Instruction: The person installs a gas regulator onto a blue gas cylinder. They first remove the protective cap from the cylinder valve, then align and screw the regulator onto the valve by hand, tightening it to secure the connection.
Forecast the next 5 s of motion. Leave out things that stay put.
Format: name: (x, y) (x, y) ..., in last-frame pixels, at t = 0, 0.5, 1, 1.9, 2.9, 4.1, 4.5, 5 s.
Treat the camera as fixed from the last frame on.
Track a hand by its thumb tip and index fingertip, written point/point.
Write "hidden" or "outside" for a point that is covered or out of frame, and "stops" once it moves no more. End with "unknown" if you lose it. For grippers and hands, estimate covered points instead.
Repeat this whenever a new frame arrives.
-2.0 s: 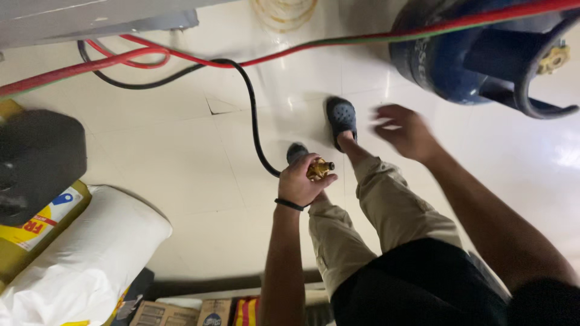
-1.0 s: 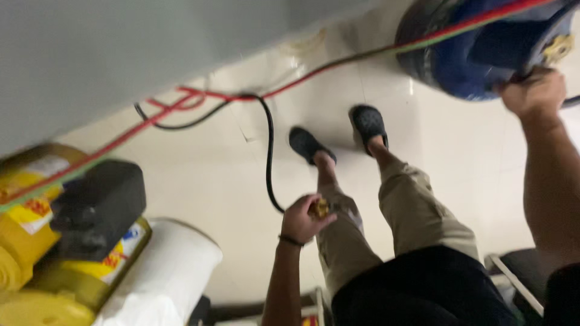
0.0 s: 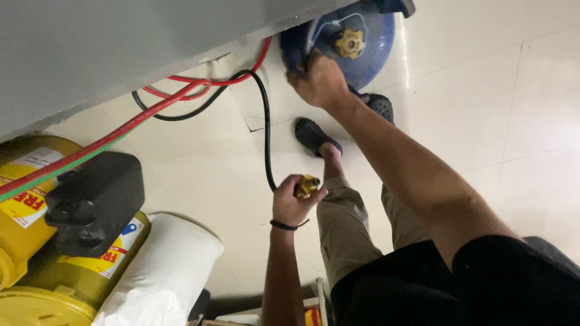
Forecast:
blue gas cylinder: (343, 41) (331, 47) (329, 50) (330, 39) (344, 41) stops
brass gas regulator with black hose: (307, 187) (356, 140) (353, 102) (329, 118) (340, 119) (376, 101) (400, 104) (383, 71)
light blue plastic valve cap with strap: hidden hidden hidden hidden (424, 83) (389, 81) (403, 72) (385, 32)
left hand: (325, 192)/(307, 180) (373, 153)/(334, 107) (364, 110)/(329, 76) (337, 123)/(303, 91) (355, 127)/(314, 88) (382, 112)/(365, 101) (406, 124)/(381, 103) (369, 79)/(387, 74)
right hand: (293, 76)/(308, 67) (366, 42)/(350, 23) (360, 31)/(356, 27) (347, 53)/(346, 55) (429, 97)/(424, 95) (384, 96)/(385, 94) (397, 95)/(396, 89) (387, 46)/(382, 50)

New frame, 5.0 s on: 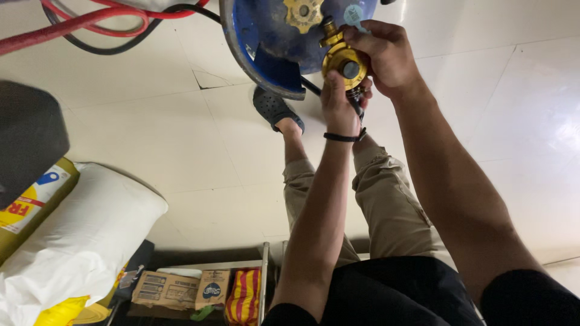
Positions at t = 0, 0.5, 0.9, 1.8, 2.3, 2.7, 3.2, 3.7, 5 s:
brass gas regulator with black hose: (345, 66) (348, 52) (345, 52) (338, 57) (340, 49) (341, 44) (347, 44) (360, 11) (362, 19)
light blue plastic valve cap with strap: (353, 15) (353, 13) (353, 12) hidden hidden hidden outside outside outside
left hand: (329, 73)/(352, 67) (342, 62)/(360, 50) (346, 63)/(349, 53) (344, 60)/(350, 53) (360, 44)/(340, 38) (360, 40)/(342, 42) (366, 41)/(343, 28) (341, 10)/(346, 2) outside/(310, 9)
right hand: (353, 36)/(347, 40) (340, 28)/(350, 27) (349, 30)/(366, 34) (350, 26)/(356, 35) (330, 37)/(333, 29) (337, 15)/(340, 9) (329, 27)/(333, 15) (373, 22)/(378, 23) (379, 3)/(365, 22)

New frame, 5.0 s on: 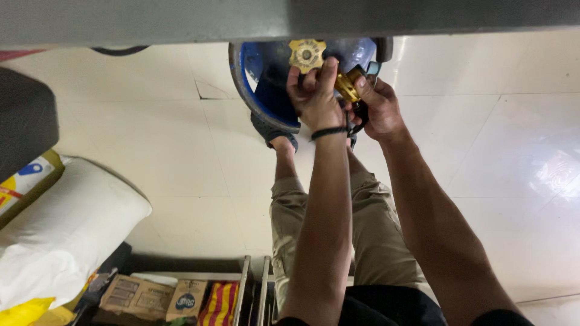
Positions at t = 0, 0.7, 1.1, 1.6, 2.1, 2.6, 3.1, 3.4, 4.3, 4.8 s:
brass gas regulator with black hose: (348, 85) (353, 83) (355, 85) (357, 82) (357, 83) (360, 76) (355, 78) (357, 74) (357, 66) (355, 70)
light blue plastic valve cap with strap: (373, 69) (381, 70) (384, 69) (387, 67) (384, 71) (375, 90) (369, 96) (368, 91) stops
left hand: (330, 64)/(306, 65) (338, 69)/(321, 67) (333, 68)/(321, 65) (345, 66)/(330, 60) (344, 60)/(319, 56) (346, 55)/(319, 56) (338, 66)/(315, 53) (342, 61)/(313, 60) (349, 50)/(309, 49) (340, 54)/(318, 43)
right hand: (362, 78)/(350, 88) (365, 76)/(356, 88) (369, 74)/(361, 88) (373, 69)/(361, 84) (368, 73)/(364, 84) (352, 87)/(371, 93) (341, 94)/(369, 84) (345, 91)/(366, 87) (359, 89)/(362, 84) (359, 89)/(360, 86)

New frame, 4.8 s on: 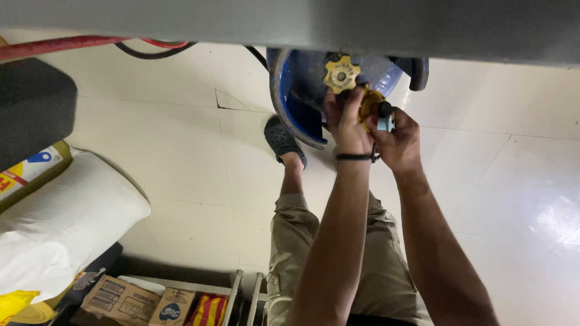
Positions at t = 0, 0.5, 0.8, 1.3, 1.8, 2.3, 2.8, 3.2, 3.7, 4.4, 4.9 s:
light blue plastic valve cap with strap: (385, 124) (374, 136) (376, 135) (377, 127) (380, 130) (380, 134) (377, 136) (380, 132) (377, 132) (383, 132) (391, 124)
left hand: (362, 89)/(342, 77) (357, 98)/(348, 89) (361, 93)/(347, 84) (357, 93)/(345, 81) (368, 93)/(345, 82) (365, 92)/(343, 89) (363, 105)/(342, 97) (367, 95)/(344, 91) (349, 100)/(356, 93) (348, 100)/(368, 80) (347, 95)/(366, 81)
right hand: (374, 122)/(375, 120) (370, 124)/(382, 128) (377, 125)/(386, 128) (368, 117)/(388, 123) (375, 118)/(390, 123) (375, 122)/(390, 126) (365, 124)/(386, 125) (369, 123)/(384, 123) (364, 122)/(384, 128) (363, 121)/(385, 124) (371, 117)/(382, 123)

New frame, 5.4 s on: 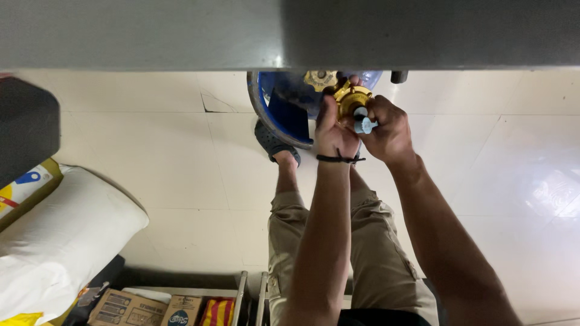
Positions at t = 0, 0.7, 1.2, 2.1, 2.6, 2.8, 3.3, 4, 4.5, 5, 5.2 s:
brass gas regulator with black hose: (354, 104) (351, 99) (352, 102) (362, 116) (357, 109) (376, 102) (388, 101) (381, 90) (369, 95) (371, 90) (372, 88)
light blue plastic valve cap with strap: (365, 126) (363, 125) (370, 117) (343, 107) (333, 101) hidden hidden hidden (375, 165) stops
left hand: (327, 95)/(343, 79) (324, 99)/(334, 89) (321, 96)/(338, 89) (350, 107)/(347, 96) (379, 132)/(360, 108) (370, 150)/(364, 128) (381, 110)/(377, 98) (374, 138)/(382, 131) (386, 102)/(386, 95) (381, 114)/(380, 105) (384, 113)/(382, 102)
right hand: (347, 115)/(365, 119) (345, 114)/(358, 118) (350, 116)/(358, 114) (353, 102)/(347, 79) (353, 97)/(358, 83) (389, 120)/(387, 118) (387, 93)/(391, 84) (389, 212)/(389, 200) (353, 80)/(361, 81) (345, 98)/(347, 84) (339, 90)/(360, 71)

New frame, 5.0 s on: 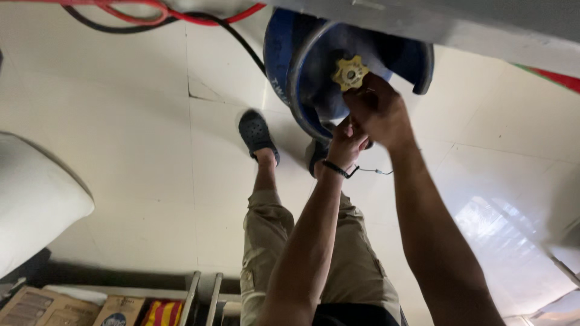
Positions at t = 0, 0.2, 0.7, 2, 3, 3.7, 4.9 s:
brass gas regulator with black hose: (368, 103) (369, 101) hidden (367, 112) stops
left hand: (370, 127)/(370, 118) (373, 126)/(372, 116) (379, 127)/(376, 123) (377, 121)/(376, 123) stops
right hand: (348, 103)/(355, 90) (344, 95)/(368, 81) (350, 100)/(388, 58) (355, 94)/(375, 62) (353, 97)/(365, 58) (354, 96)/(367, 58) (358, 98)/(365, 89)

